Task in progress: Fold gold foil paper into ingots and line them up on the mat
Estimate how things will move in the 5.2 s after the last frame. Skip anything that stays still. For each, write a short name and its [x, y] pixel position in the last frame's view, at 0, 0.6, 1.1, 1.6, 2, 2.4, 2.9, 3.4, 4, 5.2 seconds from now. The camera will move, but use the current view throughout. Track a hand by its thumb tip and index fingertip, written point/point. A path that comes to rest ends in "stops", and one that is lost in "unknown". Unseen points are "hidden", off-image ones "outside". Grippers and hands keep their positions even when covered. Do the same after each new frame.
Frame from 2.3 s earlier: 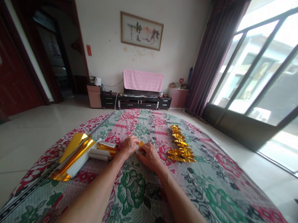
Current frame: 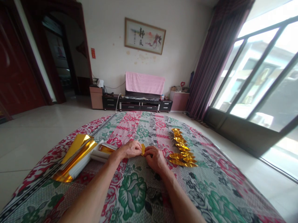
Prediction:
right hand: [149, 156]/[143, 158] [149, 155]/[143, 158] [149, 156]/[143, 157] [149, 156]/[143, 157] [149, 156]/[143, 156] [149, 156]/[142, 157] [148, 156]/[141, 157] [149, 156]/[141, 157] [148, 156]/[141, 157] [152, 152]/[148, 151]

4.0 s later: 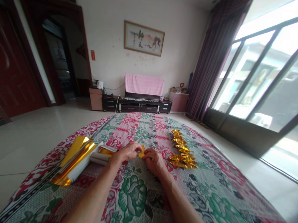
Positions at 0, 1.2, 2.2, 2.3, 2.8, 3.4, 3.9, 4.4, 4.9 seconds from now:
right hand: [148, 158]/[141, 159] [153, 154]/[148, 152] [149, 154]/[147, 154] [150, 153]/[147, 153] [146, 160]/[144, 155] stops

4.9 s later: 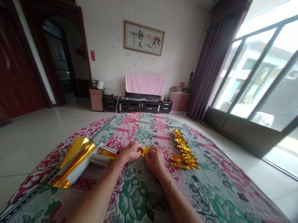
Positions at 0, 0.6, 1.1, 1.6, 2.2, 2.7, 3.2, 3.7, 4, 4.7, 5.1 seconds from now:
right hand: [147, 154]/[146, 157] [147, 155]/[147, 159] [147, 154]/[147, 158] [147, 154]/[148, 159] [147, 154]/[148, 159] [148, 154]/[148, 157] [149, 155]/[148, 153] [148, 154]/[148, 152] [151, 155]/[148, 150] [152, 156]/[146, 154] [150, 156]/[145, 154]

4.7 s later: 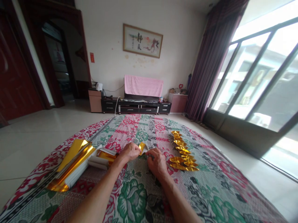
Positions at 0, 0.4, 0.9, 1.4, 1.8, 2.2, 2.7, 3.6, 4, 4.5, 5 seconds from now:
left hand: [139, 152]/[141, 153] [140, 158]/[144, 157] [139, 157]/[144, 157] [138, 157]/[144, 157] [139, 155]/[143, 157] [140, 157]/[143, 158] [141, 156]/[143, 158] [141, 156]/[144, 159] [142, 156]/[142, 158] [142, 155]/[142, 157] [142, 155]/[142, 154]

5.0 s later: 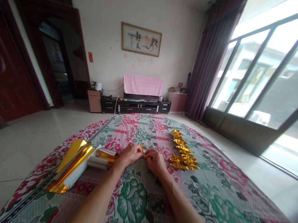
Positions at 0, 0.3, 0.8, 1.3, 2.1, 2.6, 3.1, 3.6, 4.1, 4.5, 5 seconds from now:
left hand: [142, 154]/[142, 154] [142, 155]/[142, 154] [142, 155]/[143, 154] [143, 155]/[143, 154] [144, 154]/[143, 153] [138, 149]/[141, 151] [140, 152]/[140, 154] stops
right hand: [149, 158]/[144, 160] [149, 158]/[143, 160] [149, 157]/[143, 159] [149, 158]/[143, 159] [150, 160]/[141, 156] stops

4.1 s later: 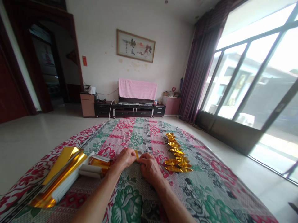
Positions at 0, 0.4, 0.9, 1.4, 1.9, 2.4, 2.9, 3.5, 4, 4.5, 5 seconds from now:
small folded gold foil paper: [136, 155] [137, 157] [136, 156] [138, 156] [136, 155] [138, 157] [138, 159] [137, 161] stops
left hand: [135, 158]/[136, 158] [134, 157]/[135, 158] [134, 157]/[134, 158] [136, 159]/[134, 159] [130, 152]/[133, 151] [133, 152]/[137, 149] [133, 156]/[136, 150] [134, 153]/[136, 152] [136, 161]/[137, 162] stops
right hand: [144, 165]/[135, 161] [144, 165]/[134, 161] [143, 164]/[135, 162] [144, 164]/[136, 161] [140, 163]/[137, 163] [145, 161]/[140, 159] [145, 159]/[142, 159] [143, 162]/[140, 161] [143, 161]/[140, 162] [142, 165]/[137, 165] [141, 168]/[136, 167]

